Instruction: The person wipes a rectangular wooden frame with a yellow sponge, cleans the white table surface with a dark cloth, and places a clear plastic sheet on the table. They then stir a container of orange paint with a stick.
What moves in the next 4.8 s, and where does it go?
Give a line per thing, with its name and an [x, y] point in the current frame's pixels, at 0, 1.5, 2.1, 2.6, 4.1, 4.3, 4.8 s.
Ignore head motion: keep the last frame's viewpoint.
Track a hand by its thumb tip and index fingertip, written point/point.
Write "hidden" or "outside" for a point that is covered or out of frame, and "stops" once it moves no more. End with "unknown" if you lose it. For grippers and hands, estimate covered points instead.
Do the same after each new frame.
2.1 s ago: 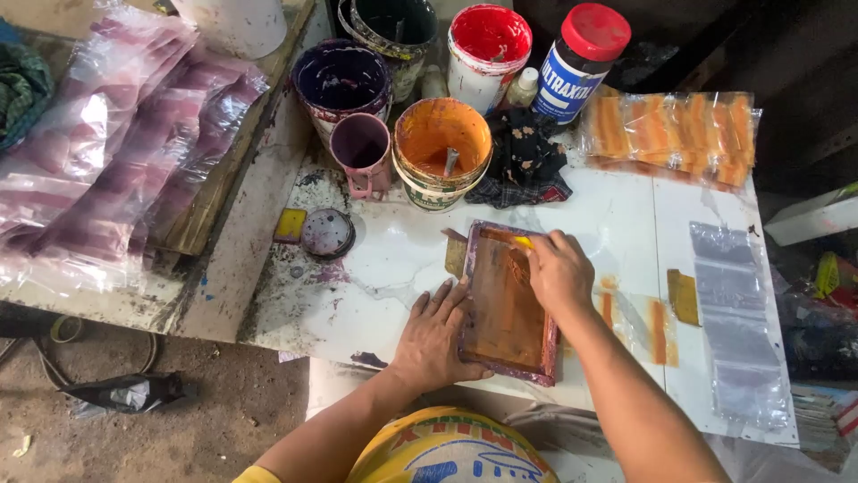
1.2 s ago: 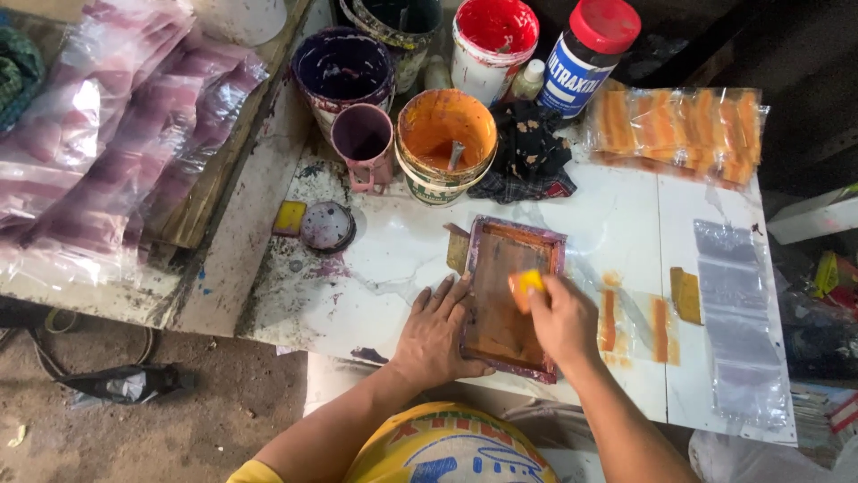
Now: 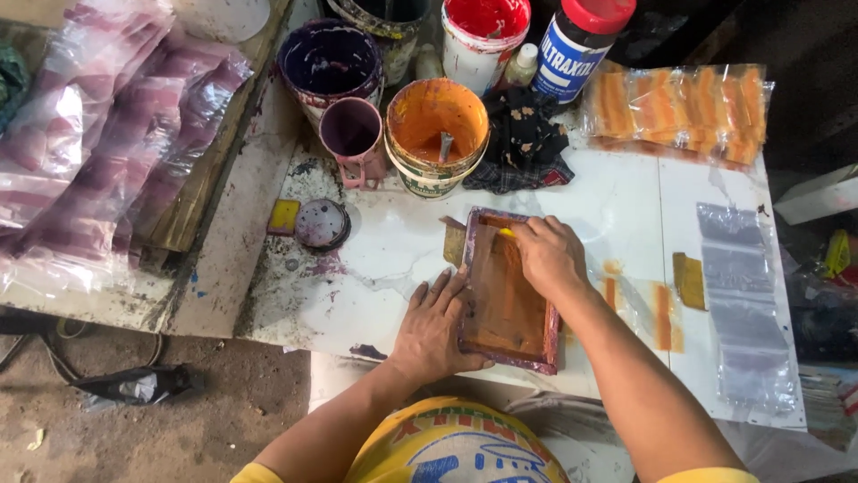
yellow sponge squeegee: [508, 232] [522, 260] [523, 231] [506, 336] [515, 346] [535, 262] [528, 248]
right hand: [514, 237]/[515, 237] [523, 268]/[532, 262] [528, 240]/[529, 237] [520, 341]/[509, 330] [527, 342]/[508, 345] [540, 268]/[537, 266] [529, 255]/[533, 253]

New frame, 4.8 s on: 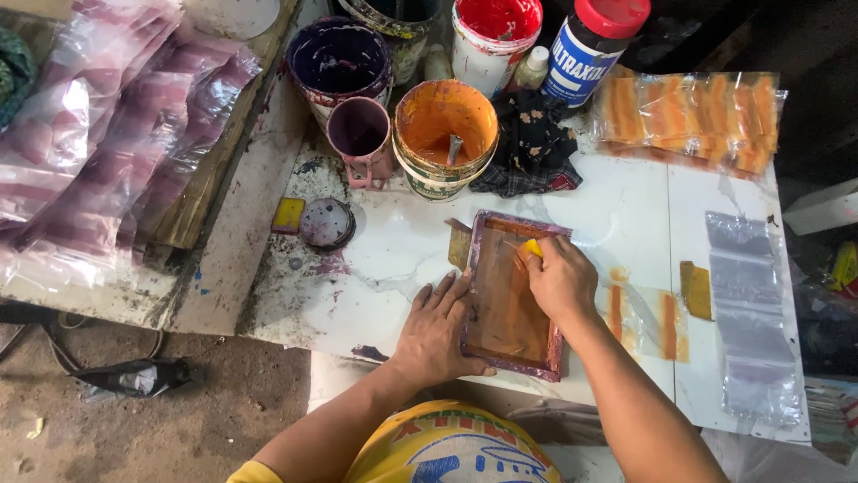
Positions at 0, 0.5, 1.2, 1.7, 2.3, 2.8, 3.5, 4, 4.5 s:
yellow sponge squeegee: [531, 248] [531, 240] [504, 355] [527, 244] [523, 239] [487, 274] [533, 291] [515, 266] [536, 232]
left hand: [493, 369]/[473, 301] [488, 369]/[471, 301] [494, 370]/[474, 299] [492, 369]/[473, 301] [490, 369]/[473, 302] [489, 370]/[470, 279] [488, 372]/[472, 297] stops
right hand: [532, 256]/[536, 254] [536, 248]/[537, 241] [517, 359]/[507, 347] [529, 252]/[534, 249] [528, 251]/[530, 245] [494, 271]/[492, 276] [539, 300]/[542, 302] [518, 276]/[519, 269] [543, 242]/[544, 235]

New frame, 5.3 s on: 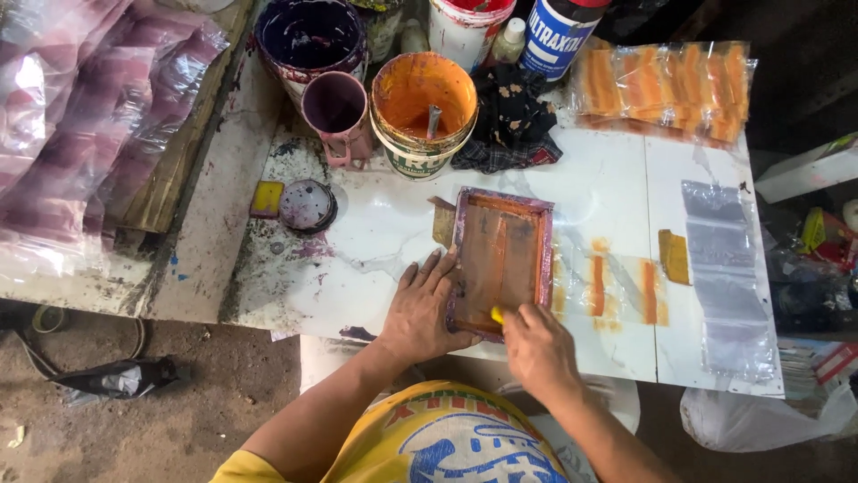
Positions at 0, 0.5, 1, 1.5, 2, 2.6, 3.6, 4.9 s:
yellow sponge squeegee: [497, 315] [506, 211] [492, 279] [515, 244] [505, 206] [489, 328] [504, 222] [506, 223]
right hand: [508, 323]/[502, 312] [515, 221]/[512, 213] [502, 283]/[496, 282] [518, 251]/[524, 250] [514, 217]/[511, 209] [502, 333]/[490, 321] [512, 228]/[512, 220] [512, 229]/[514, 226]

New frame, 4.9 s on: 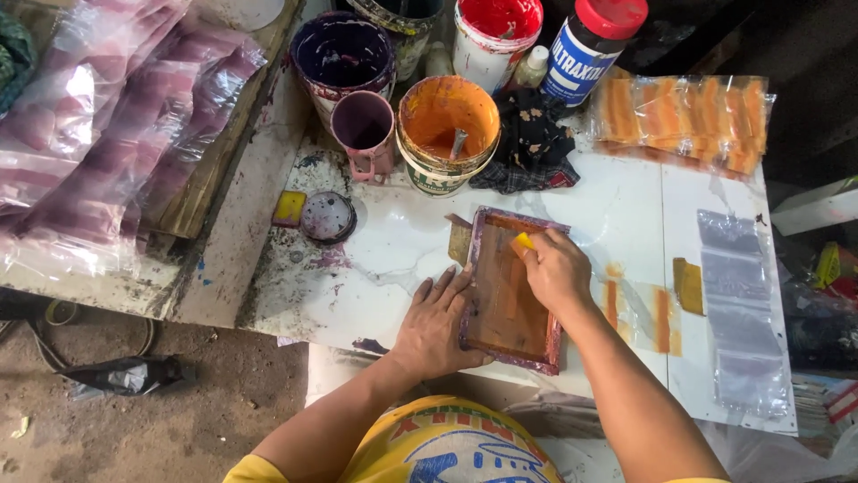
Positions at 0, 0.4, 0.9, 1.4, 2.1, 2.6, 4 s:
rectangular wooden screen frame: [513, 290] [515, 289] [517, 288] [513, 291] [514, 290] [512, 285] [471, 291]
yellow sponge squeegee: [521, 243] [505, 227] [495, 325] [519, 265] [511, 311] [508, 354] [340, 332]
clear plastic sheet with orange stripes: [607, 306] [607, 306] [607, 306] [607, 306] [607, 306] [607, 306] [574, 304]
left hand: [489, 360]/[475, 290] [490, 359]/[474, 290] [488, 361]/[477, 292] [488, 363]/[473, 293] [489, 361]/[473, 295] [488, 336]/[470, 279] [439, 276]/[429, 270]
right hand: [528, 249]/[530, 246] [514, 234]/[510, 226] [506, 327]/[498, 328] [522, 272]/[526, 270] [518, 314]/[509, 312] [501, 381]/[514, 346] [655, 340]/[669, 328]

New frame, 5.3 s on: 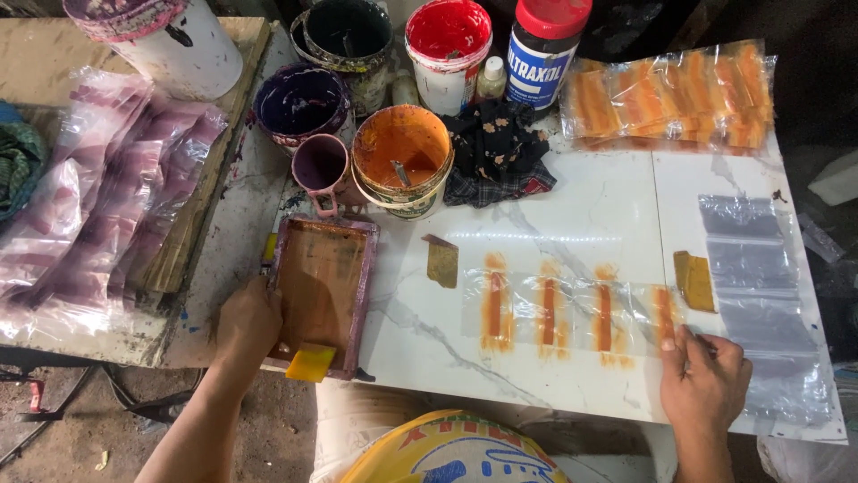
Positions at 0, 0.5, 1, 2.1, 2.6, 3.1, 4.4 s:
clear plastic sheet with orange stripes: [574, 313] [576, 313] [571, 310] [575, 309] [610, 276] [674, 140] [671, 102]
left hand: [273, 294]/[268, 298] [326, 281]/[311, 271] [462, 279]/[457, 276] [467, 276]/[470, 275] [486, 243]/[496, 239] [557, 131]/[569, 115] [547, 274]/[542, 241]
right hand: [669, 347]/[681, 334] [671, 348]/[685, 333] [672, 346]/[687, 326] [696, 315]/[701, 318] [747, 289]/[731, 282] [784, 153]/[787, 139] [806, 304]/[836, 308]

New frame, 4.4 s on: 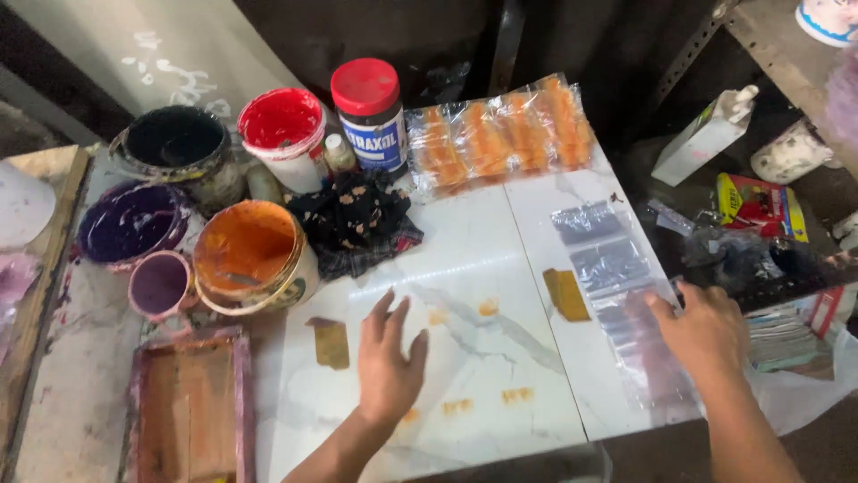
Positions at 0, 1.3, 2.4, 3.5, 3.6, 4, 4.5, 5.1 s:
black floral cloth: [351, 215] [327, 236] [430, 346] [365, 378] [374, 397] [414, 374] [449, 359] [421, 367]
left hand: [420, 332]/[406, 302] [355, 406]/[340, 377] [360, 407]/[339, 370] [349, 434]/[312, 386] [350, 438]/[309, 386] [350, 437]/[312, 385] [345, 444]/[304, 389] [351, 437]/[313, 383]
right hand: [653, 292]/[680, 285] [387, 274]/[375, 230] [488, 336]/[506, 289] [326, 381]/[343, 323] [359, 414]/[353, 357] [384, 330]/[396, 282] [448, 299]/[462, 268] [415, 335]/[410, 299]

